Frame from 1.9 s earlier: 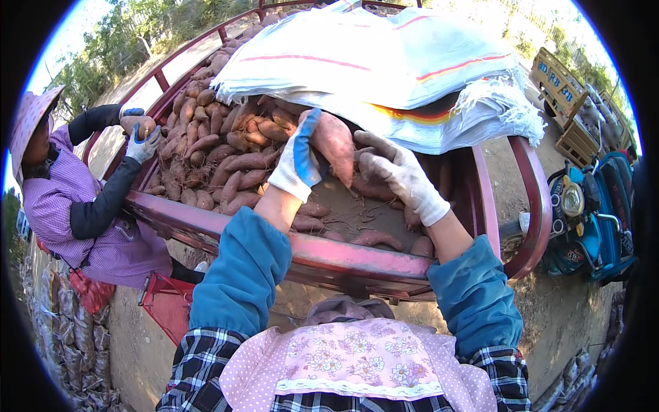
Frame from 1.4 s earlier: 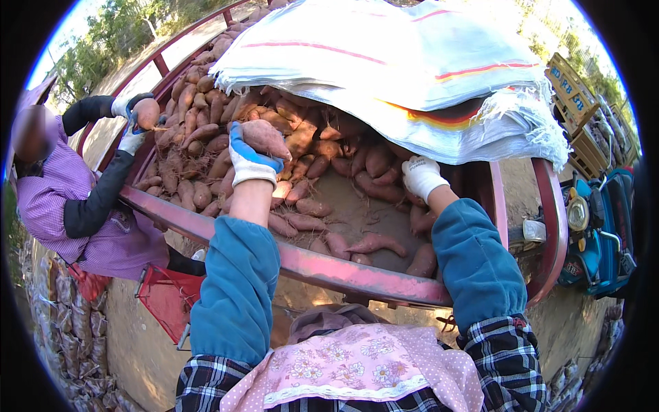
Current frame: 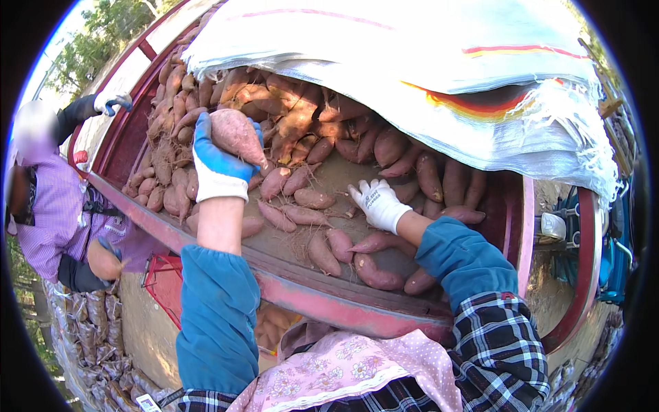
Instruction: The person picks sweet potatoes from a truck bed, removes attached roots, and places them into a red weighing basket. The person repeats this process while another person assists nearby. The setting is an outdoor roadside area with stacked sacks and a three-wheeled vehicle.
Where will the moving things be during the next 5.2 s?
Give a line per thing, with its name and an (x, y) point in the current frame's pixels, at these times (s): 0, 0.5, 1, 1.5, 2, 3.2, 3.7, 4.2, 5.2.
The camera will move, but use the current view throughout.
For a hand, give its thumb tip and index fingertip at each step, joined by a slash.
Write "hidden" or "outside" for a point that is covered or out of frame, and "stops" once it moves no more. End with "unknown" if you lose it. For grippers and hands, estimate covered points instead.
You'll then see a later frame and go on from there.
short plump sweet potato: (237, 136) (239, 135) (263, 121) (465, 265) (566, 366) hidden hidden hidden hidden
large long sweet potato: (393, 197) (344, 168) hidden outside outside hidden hidden hidden hidden
left hand: (200, 114)/(228, 113) (201, 107)/(235, 105) (224, 89)/(266, 90) (295, 100)/(357, 98) (565, 377)/(582, 355) unknown
right hand: (364, 211)/(351, 185) (360, 103)/(323, 110) (560, 34)/outside (528, 404)/(529, 384) (544, 408)/(548, 391) unknown

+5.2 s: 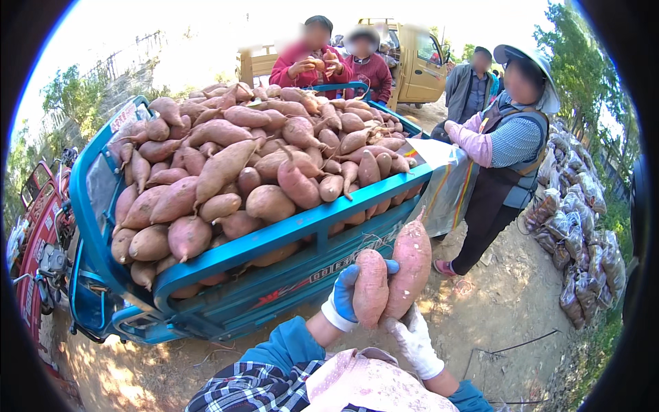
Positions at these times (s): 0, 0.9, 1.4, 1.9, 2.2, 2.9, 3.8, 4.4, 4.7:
short plump sweet potato: (371, 288) (405, 144) (417, 151) (419, 155) (417, 155) (408, 150) (405, 139) stops
large long sweet potato: (408, 268) (430, 129) (438, 127) (441, 129) (439, 128) (429, 128) (419, 137) stops
left hand: (345, 267)/(385, 263) (385, 121)/(404, 124) (406, 133)/(415, 142) (410, 139)/(417, 149) (406, 139)/(415, 150) (395, 132)/(406, 140) (389, 122)/(404, 121) (392, 125)/(403, 126) (394, 124)/(406, 126)
right hand: (387, 321)/(396, 293) (443, 150)/(430, 143) (443, 137)/(437, 139) (452, 139)/(441, 141) (450, 136)/(440, 140) (439, 139)/(429, 136) (431, 157)/(428, 141) stops

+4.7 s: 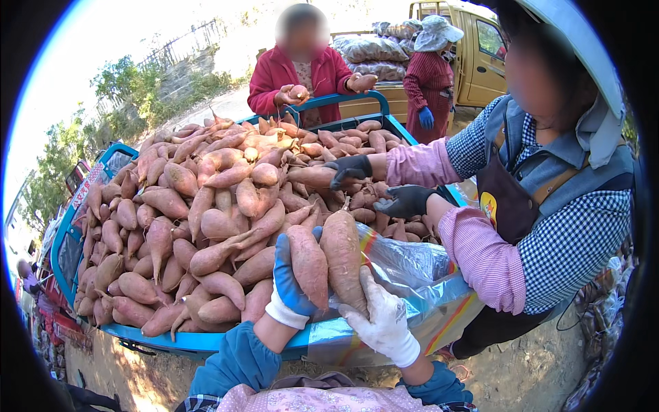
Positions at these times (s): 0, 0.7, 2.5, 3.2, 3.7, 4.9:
large long sweet potato: (344, 260) (341, 260) (342, 258) (342, 259) (340, 258) (343, 274)
left hand: (277, 233)/(325, 225) (275, 235)/(324, 224) (273, 233)/(327, 221) (266, 243)/(316, 229) (263, 235)/(318, 218) (276, 232)/(327, 223)
right hand: (345, 311)/(366, 267) (342, 311)/(362, 268) (339, 315)/(360, 271) (341, 315)/(360, 270) (349, 316)/(365, 271) (353, 239)/(357, 221)

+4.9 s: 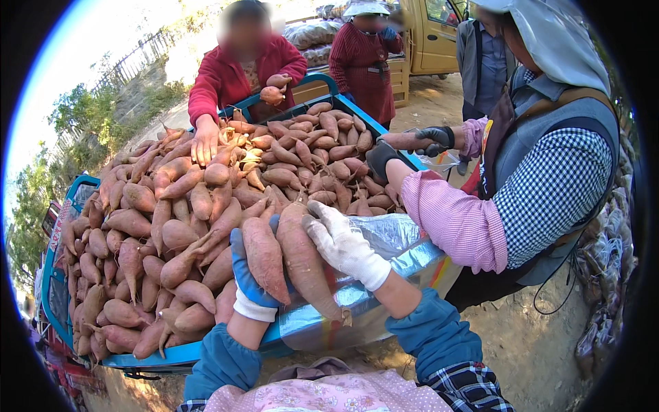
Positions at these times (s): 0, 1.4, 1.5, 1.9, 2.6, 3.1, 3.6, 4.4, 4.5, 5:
short plump sweet potato: (265, 259) (254, 253) (260, 251) (267, 248) (270, 247) (275, 243) (282, 240) (268, 251) (264, 253) (261, 253)
large long sweet potato: (305, 260) (324, 212) (338, 209) (347, 205) (349, 205) (349, 207) (349, 206) (354, 161) (408, 184) (408, 184)
left hand: (231, 230)/(279, 211) (212, 233)/(257, 207) (220, 230)/(261, 210) (225, 228)/(270, 216) (224, 228)/(277, 216) (238, 226)/(273, 211) (254, 231)/(276, 218) (240, 227)/(275, 223) stops
right hand: (308, 223)/(311, 204) (353, 231)/(340, 221) (375, 220)/(350, 219) (390, 214)/(356, 214) (391, 214)/(355, 214) (390, 212)/(358, 211) (391, 213)/(357, 213) (381, 230)/(363, 237) (382, 227)/(351, 226) (358, 238)/(330, 233)

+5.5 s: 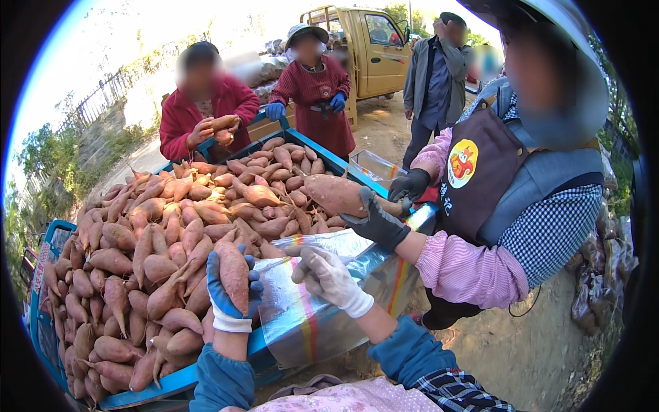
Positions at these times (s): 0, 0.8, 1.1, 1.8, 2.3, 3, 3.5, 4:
short plump sweet potato: (233, 276) (235, 275) (237, 274) (237, 275) (238, 275) (245, 271) (252, 268) (243, 268)
large long sweet potato: (347, 197) (347, 197) (347, 197) (347, 197) (347, 197) (347, 197) (303, 234) (286, 200)
right hand: (311, 249)/(289, 252) (307, 253)/(287, 253) (308, 255)/(289, 253) (307, 259)/(287, 257) (306, 260)/(287, 255) (307, 260)/(292, 254) (323, 257)/(313, 203) (297, 228)/(296, 168)

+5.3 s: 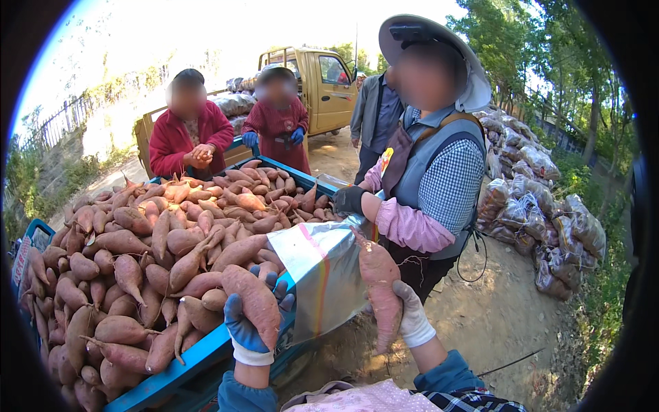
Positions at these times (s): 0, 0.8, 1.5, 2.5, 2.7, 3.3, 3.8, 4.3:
short plump sweet potato: (253, 304) (231, 311) (185, 397) (172, 381) (197, 354) (228, 296) (201, 322) (185, 382)
large long sweet potato: (381, 288) (263, 295) (198, 410) (185, 377) (224, 352) (294, 258) (301, 247) (300, 248)
left hand: (231, 296)/(257, 267) (200, 319)/(230, 276) (168, 404)/(169, 360) (143, 392)/(151, 345) (161, 359)/(184, 318) (196, 289)/(230, 258) (168, 318)/(198, 285) (157, 381)/(171, 347)
right hand: (396, 283)/(372, 281) (293, 239)/(280, 230) (153, 304)/(158, 315) (175, 331)/(181, 313) (210, 273)/(218, 270) (300, 238)/(272, 252) (310, 230)/(280, 240) (308, 238)/(276, 243)

